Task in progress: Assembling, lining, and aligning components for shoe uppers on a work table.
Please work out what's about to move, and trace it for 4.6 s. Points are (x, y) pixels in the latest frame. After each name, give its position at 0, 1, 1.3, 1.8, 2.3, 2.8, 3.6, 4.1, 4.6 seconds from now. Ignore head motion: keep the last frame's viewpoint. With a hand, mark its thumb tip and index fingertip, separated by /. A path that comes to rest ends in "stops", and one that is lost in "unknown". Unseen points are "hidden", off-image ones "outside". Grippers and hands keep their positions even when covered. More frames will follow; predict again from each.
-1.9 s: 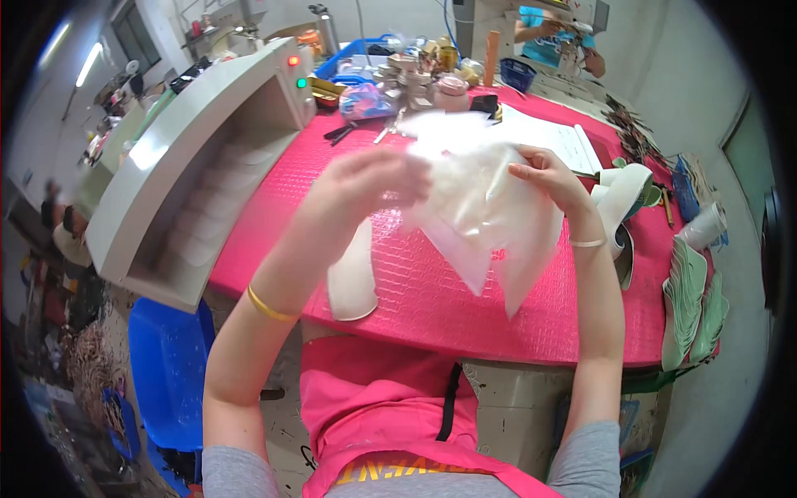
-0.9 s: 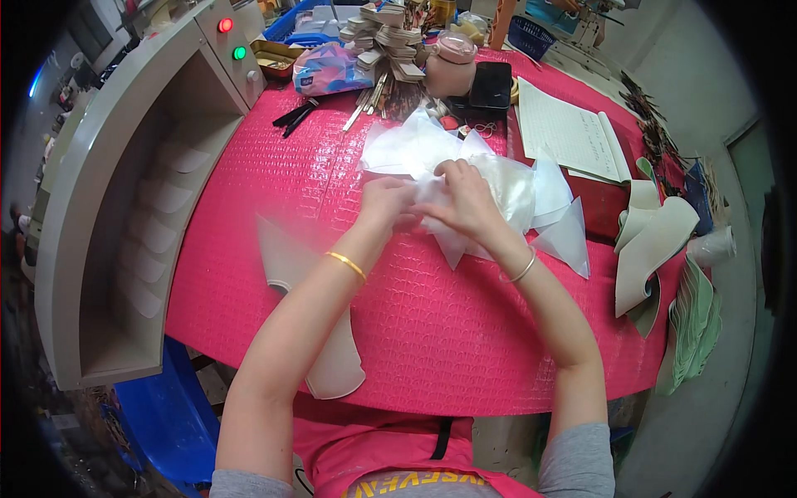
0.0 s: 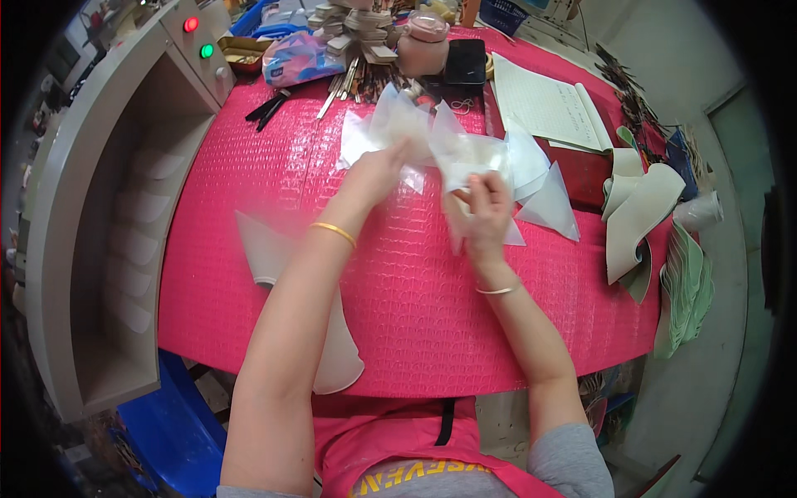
stack of translucent white triangular sheets: (471, 167) (469, 180) (476, 181) (464, 186) stops
translucent triangular toe sheet: hidden (443, 207) (445, 217) (393, 266) (490, 311) (560, 306) (391, 350) (381, 342) (403, 347)
mint green shoe upper with cream backing and teal lining: (293, 281) (293, 281) (293, 281) (293, 281) (293, 281) (460, 334) (386, 389) stops
left hand: (403, 158)/(403, 137) (441, 182)/(431, 171) (423, 192)/(422, 191) (338, 276)/(337, 271) (246, 249)/(230, 217) (463, 365)/(480, 309) (363, 370)/(350, 351) (348, 343)/(344, 358) (382, 346)/(390, 311)
right hand: (472, 175)/(469, 190) (446, 235)/(434, 214) (468, 194)/(447, 174) (479, 180)/(473, 164) (512, 294)/(500, 274) (568, 307)/(555, 287) (404, 331)/(406, 345) (396, 323)/(407, 336) (407, 333)/(429, 339)

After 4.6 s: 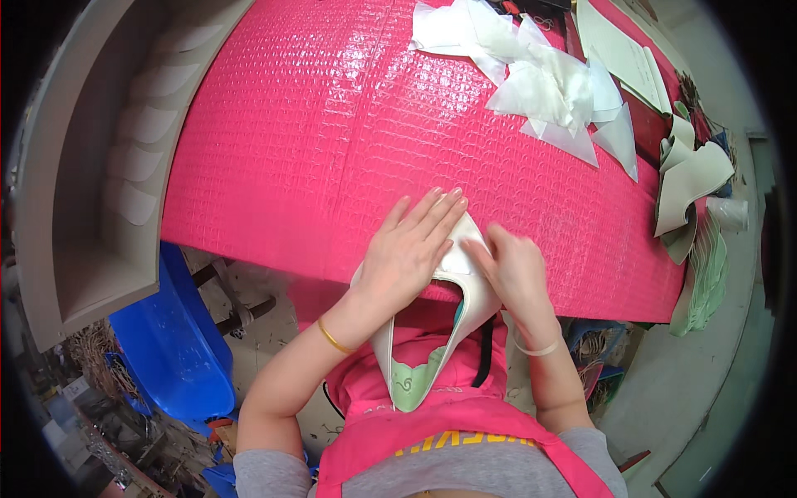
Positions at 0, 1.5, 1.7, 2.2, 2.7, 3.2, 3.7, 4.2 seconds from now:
translucent triangular toe sheet: (458, 249) (342, 99) (365, 95) (365, 95) (365, 95) hidden hidden hidden
mint green shoe upper with cream backing and teal lining: (436, 293) (312, 190) (288, 187) (288, 187) (288, 187) (426, 152) (423, 158) (438, 193)
white notched heel stiffener strip: (130, 203) (124, 197) (124, 197) (117, 204) (183, 281) (597, 223) (563, 213) (516, 257)
left hand: (444, 241)/(462, 200) (157, 202)/(152, 195) (159, 203)/(152, 185) (109, 214)/(105, 202) unknown
right hand: (472, 231)/(492, 243) (376, 126)/(357, 108) (382, 156)/(358, 131) (343, 229)/(309, 207) (254, 335)/(219, 264) (609, 239)/(635, 173) (582, 225)/(600, 165) (479, 228)/(482, 172)

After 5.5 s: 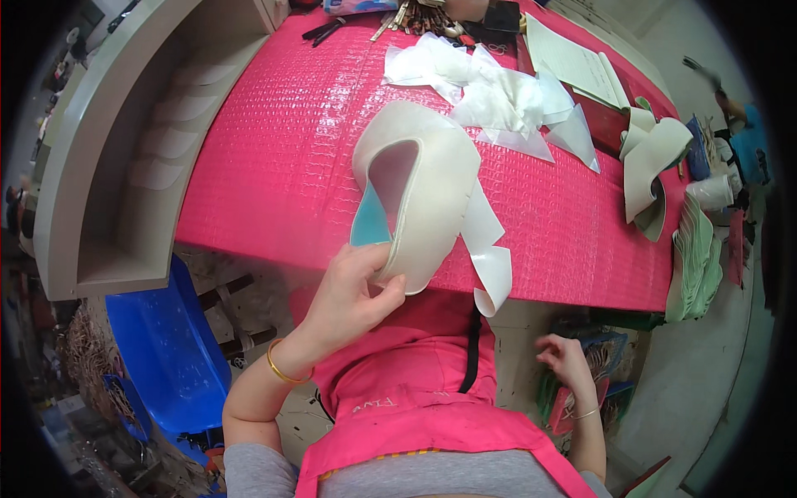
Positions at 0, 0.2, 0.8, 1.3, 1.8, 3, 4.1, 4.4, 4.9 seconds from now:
mint green shoe upper with cream backing and teal lining: (423, 193) (432, 201) (432, 214) (430, 213) (429, 213) (421, 206) (350, 162) stops
left hand: (403, 281)/(410, 261) (423, 281)/(425, 262) (415, 278)/(422, 235) (413, 279)/(424, 240) (410, 277)/(419, 235) (401, 272)/(412, 235) (424, 245)/(440, 227) (483, 327)/(499, 319) (481, 283)/(462, 309)
right hand: (537, 357)/(543, 346) (532, 339)/(533, 325) (436, 263)/(434, 245) (431, 254)/(433, 242) (435, 257)/(423, 241) (420, 250)/(422, 238) (564, 337)/(536, 340) (575, 333)/(545, 330) (524, 346)/(516, 326)

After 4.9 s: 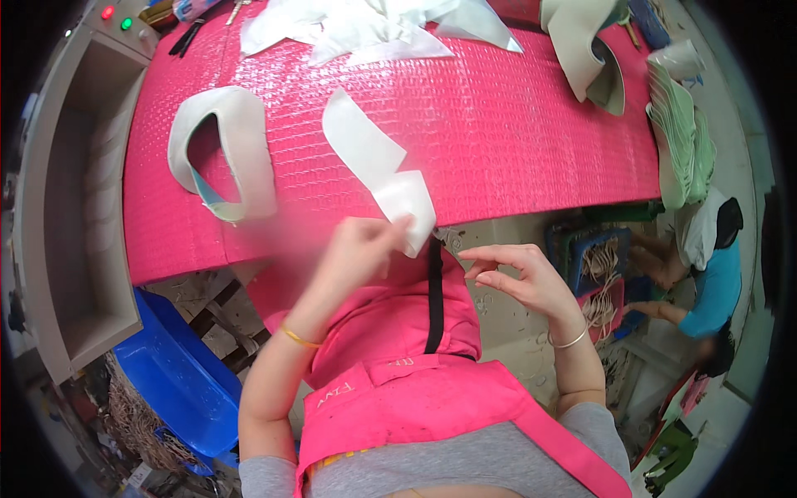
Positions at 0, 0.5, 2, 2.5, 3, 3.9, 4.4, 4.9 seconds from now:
mint green shoe upper with cream backing and teal lining: (227, 152) (227, 152) (158, 114) (207, 109) (203, 63) (279, 93) (302, 109) (279, 108)
white notched heel stiffener strip: (384, 177) (365, 205) (128, 117) (150, 66) (152, 37) (255, 117) (296, 156) (262, 134)
left hand: (404, 219)/(396, 254) (343, 290)/(343, 278) (108, 118)/(159, 96) (81, 53)/(139, 39) (117, 10)/(146, 1) (286, 175)/(285, 153) (295, 167)/(281, 107) (277, 180)/(291, 167)
right hand: (479, 280)/(464, 257) (379, 216)/(363, 205) (192, 152)/(199, 90) (199, 122)/(228, 41) (190, 114)/(194, 67) (263, 65)/(264, 59) (325, 73)/(363, 37) (281, 27)/(278, 63)

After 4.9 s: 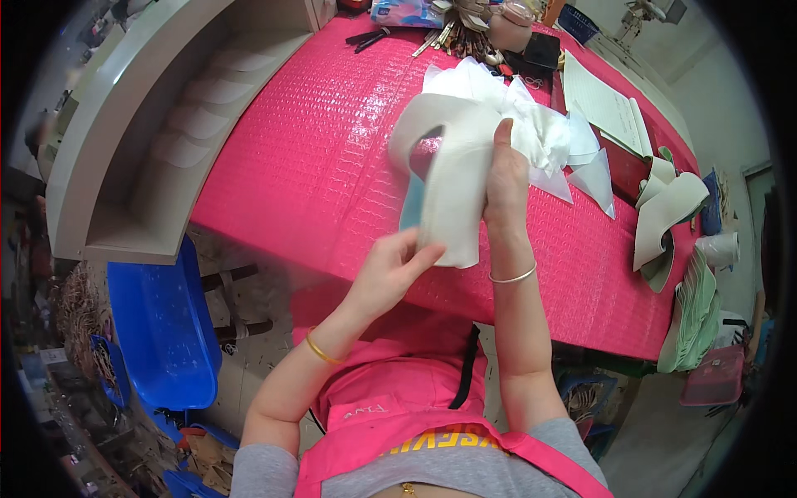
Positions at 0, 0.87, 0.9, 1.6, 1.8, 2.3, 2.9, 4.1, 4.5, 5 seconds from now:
mint green shoe upper with cream backing and teal lining: (446, 174) (395, 156) (393, 152) (402, 149) (387, 147) (375, 158) (325, 139) (429, 67) (403, 131) (385, 146)
white notched heel stiffener strip: (458, 205) (386, 179) (385, 176) (424, 165) (399, 168) (369, 151) hidden hidden hidden hidden
left hand: (440, 243)/(448, 236) (342, 119)/(377, 134) (342, 119)/(376, 133) (405, 177)/(422, 183) (388, 196)/(404, 189) (336, 185)/(345, 160) (285, 149)/(263, 135) (431, 97)/(445, 85) (384, 180)/(419, 150) (358, 186)/(384, 164)
right hand: (497, 120)/(472, 142) (389, 210)/(385, 206) (393, 211)/(388, 210) (474, 130)/(435, 152) (427, 149)/(402, 152) (366, 179)/(361, 161) (370, 132)/(379, 98) (538, 50)/(504, 48) (415, 62)/(419, 84) (400, 76)/(413, 91)

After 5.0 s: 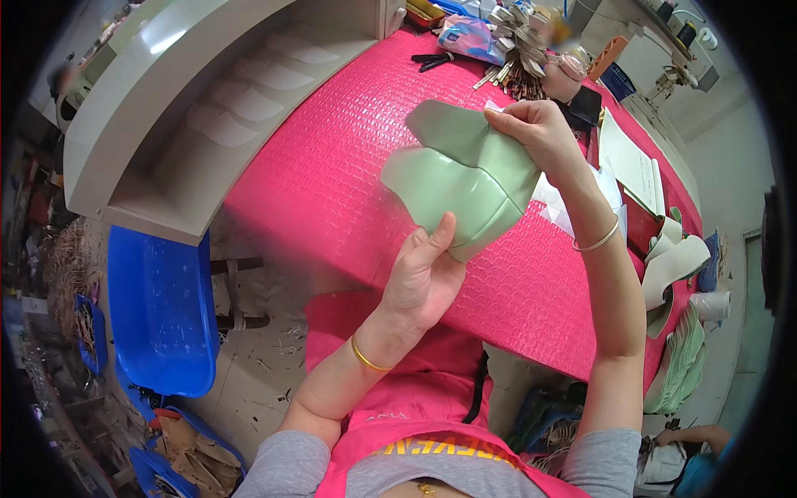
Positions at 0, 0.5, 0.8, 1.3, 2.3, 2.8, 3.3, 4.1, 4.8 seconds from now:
mint green shoe upper with cream backing and teal lining: (463, 177) (473, 169) (475, 164) (470, 171) (444, 221) (446, 168) (423, 216) stops
left hand: (443, 210)/(467, 194) (473, 242)/(473, 214) (474, 238)/(479, 206) (465, 252)/(471, 225) (450, 260)/(452, 245) (463, 209)/(459, 201) (437, 259)/(437, 251) (458, 284)/(471, 262) (473, 277)/(476, 258)
right hand: (484, 114)/(488, 129) (501, 96)/(493, 113) (511, 95)/(500, 109) (501, 96)/(494, 116) (498, 265)/(491, 244) (515, 208)/(515, 203) (484, 242)/(485, 242) (471, 240)/(474, 227) (478, 233)/(484, 228)

